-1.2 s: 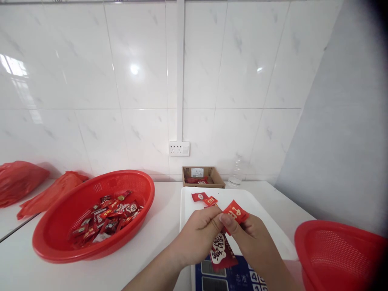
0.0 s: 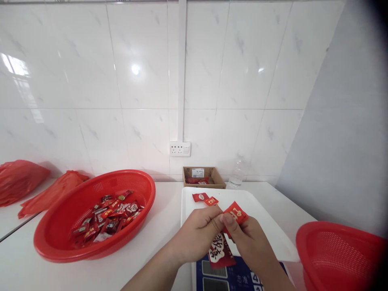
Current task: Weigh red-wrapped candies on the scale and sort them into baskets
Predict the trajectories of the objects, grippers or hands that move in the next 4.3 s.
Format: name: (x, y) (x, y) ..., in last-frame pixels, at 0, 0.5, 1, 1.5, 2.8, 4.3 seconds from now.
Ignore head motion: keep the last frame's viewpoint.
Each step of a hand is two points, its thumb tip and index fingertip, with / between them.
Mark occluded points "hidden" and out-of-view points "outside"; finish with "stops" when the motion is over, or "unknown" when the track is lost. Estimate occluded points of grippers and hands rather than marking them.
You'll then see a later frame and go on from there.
bright red candy packet with gold lettering: (235, 214) (253, 205) (236, 209) (230, 208) (229, 213) (238, 210)
dark red snack packet with white label: (219, 250) (210, 211) (219, 220) (215, 219) (218, 222) (202, 201)
left hand: (229, 213)/(226, 231) (208, 198)/(207, 199) (224, 210)/(229, 210) (220, 208)/(219, 213) (221, 215)/(221, 229) (203, 195)/(201, 188)
right hand: (223, 210)/(234, 235) (241, 196)/(246, 222) (231, 199)/(236, 228) (223, 203)/(231, 227) (220, 209)/(222, 220) (225, 208)/(239, 222)

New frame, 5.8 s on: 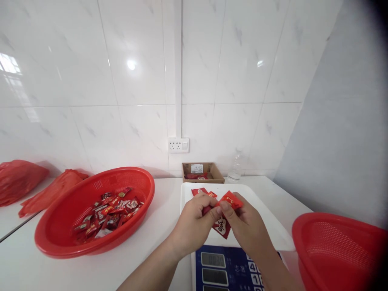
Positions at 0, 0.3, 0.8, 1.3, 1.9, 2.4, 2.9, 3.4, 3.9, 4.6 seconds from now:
bright red candy packet with gold lettering: (230, 201) (229, 202) (227, 200) (224, 199) (230, 200) (225, 203) (225, 206) (226, 207) (225, 201) (222, 198)
dark red snack packet with white label: (221, 226) (220, 229) (218, 227) (217, 224) (218, 237) (217, 242) (220, 250) (223, 252) (222, 240) (212, 230)
left hand: (222, 205)/(223, 214) (223, 206)/(221, 216) (221, 205)/(215, 215) (219, 204)/(216, 213) (228, 208)/(224, 207) (233, 219)/(222, 218) (237, 225)/(231, 218) (240, 225)/(237, 220) (227, 205)/(220, 208) (219, 198)/(214, 206)
right hand: (221, 199)/(224, 211) (218, 202)/(221, 219) (223, 198)/(223, 214) (222, 196)/(221, 209) (221, 198)/(221, 219) (214, 205)/(220, 224) (213, 209)/(219, 226) (215, 211)/(221, 225) (224, 198)/(221, 218) (221, 197)/(218, 207)

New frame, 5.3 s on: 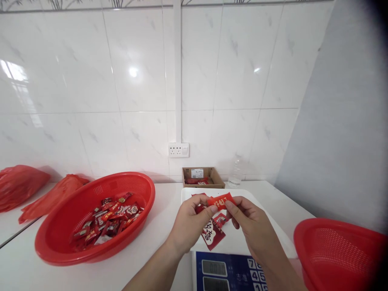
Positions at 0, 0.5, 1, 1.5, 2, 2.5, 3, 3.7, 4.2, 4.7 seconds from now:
bright red candy packet with gold lettering: (220, 201) (216, 202) (225, 209) (218, 210) (225, 212) (241, 203) (230, 229) (229, 234) stops
dark red snack packet with white label: (212, 233) (211, 230) (216, 239) (217, 242) (216, 241) (206, 225) (208, 231) (210, 231) stops
small red wrapped candy: hidden hidden hidden hidden hidden (233, 210) (233, 210) (235, 205) (224, 212) (227, 216)
left hand: (219, 204)/(216, 208) (214, 200)/(211, 208) (221, 208)/(222, 216) (224, 212)/(225, 216) (222, 212)/(221, 218) (208, 203)/(206, 209) (208, 215)/(210, 213) (220, 219)/(219, 214) (218, 207)/(216, 221) (216, 204)/(216, 222)
right hand: (224, 200)/(225, 209) (221, 202)/(226, 216) (218, 207)/(220, 214) (222, 204)/(227, 219) (217, 208)/(216, 214) (233, 197)/(235, 207) (225, 208)/(228, 222) (234, 209)/(228, 206) (217, 210)/(216, 215) (214, 210)/(225, 230)

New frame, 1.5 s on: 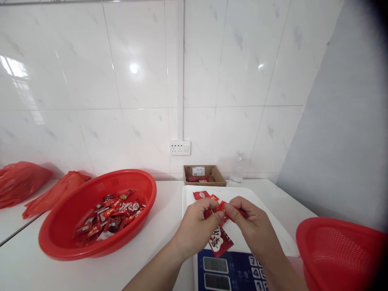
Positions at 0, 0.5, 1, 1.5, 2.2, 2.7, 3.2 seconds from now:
bright red candy packet with gold lettering: (223, 209) (231, 212) (246, 202) (233, 228) (232, 233) stops
dark red snack packet with white label: (219, 240) (218, 239) (208, 223) (210, 229) (212, 229) stops
small red wrapped candy: hidden hidden (235, 208) (235, 208) (237, 204) (227, 211) (230, 215)
left hand: (226, 211)/(227, 215) (224, 210)/(223, 217) (210, 201)/(208, 207) (210, 213)/(212, 211) (222, 218)/(221, 212) (221, 206)/(218, 219) (219, 202)/(218, 220)
right hand: (225, 203)/(230, 217) (219, 207)/(218, 212) (235, 196)/(237, 206) (227, 207)/(229, 220) (235, 207)/(229, 204) (219, 209)/(218, 214) (216, 209)/(227, 228)

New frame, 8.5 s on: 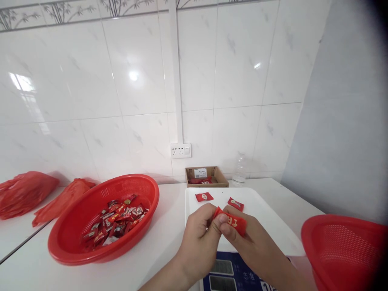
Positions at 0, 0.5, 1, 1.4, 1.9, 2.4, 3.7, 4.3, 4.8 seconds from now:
bright red candy packet with gold lettering: (231, 221) (235, 223) (236, 224) (234, 221) (235, 218) (235, 220) (229, 222) (235, 229) (224, 208)
left hand: (224, 212)/(218, 231) (238, 225)/(227, 231) (235, 222)/(228, 234) (222, 212)/(218, 232) (222, 211)/(224, 235) (229, 214)/(226, 234) (242, 231)/(241, 224) (247, 242)/(243, 225) (224, 208)/(227, 217)
right hand: (216, 220)/(227, 234) (221, 217)/(230, 241) (223, 214)/(232, 242) (215, 220)/(224, 240) (223, 210)/(232, 240) (223, 210)/(232, 239) (223, 215)/(221, 236) (227, 217)/(226, 241) (227, 204)/(228, 229)

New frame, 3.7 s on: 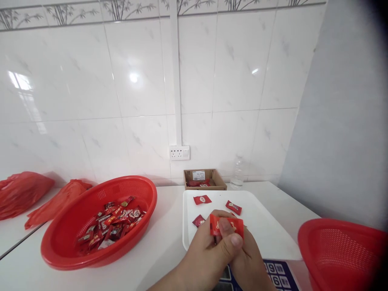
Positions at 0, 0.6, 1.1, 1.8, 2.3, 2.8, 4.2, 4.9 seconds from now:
dark red snack packet with white label: (200, 221) (200, 221) (200, 221) (200, 221) (200, 221) (205, 228) (211, 200) (207, 224)
bright red candy packet with gold lettering: (227, 226) (233, 232) (222, 211) (222, 210) (221, 208) (236, 227) hidden hidden
bunch of red wrapped candies: hidden hidden hidden hidden hidden hidden (218, 200) (215, 220)
left hand: (240, 234)/(239, 228) (245, 245)/(241, 228) (222, 211)/(225, 220) (222, 211)/(220, 233) (220, 209)/(216, 219) (205, 229)/(209, 215) (172, 198)/(176, 189) (177, 202)/(181, 196)
right hand: (221, 218)/(219, 239) (225, 220)/(224, 245) (225, 207)/(226, 233) (222, 209)/(225, 236) (223, 206)/(221, 213) (236, 210)/(236, 208) (211, 196)/(215, 196) (208, 222)/(212, 218)

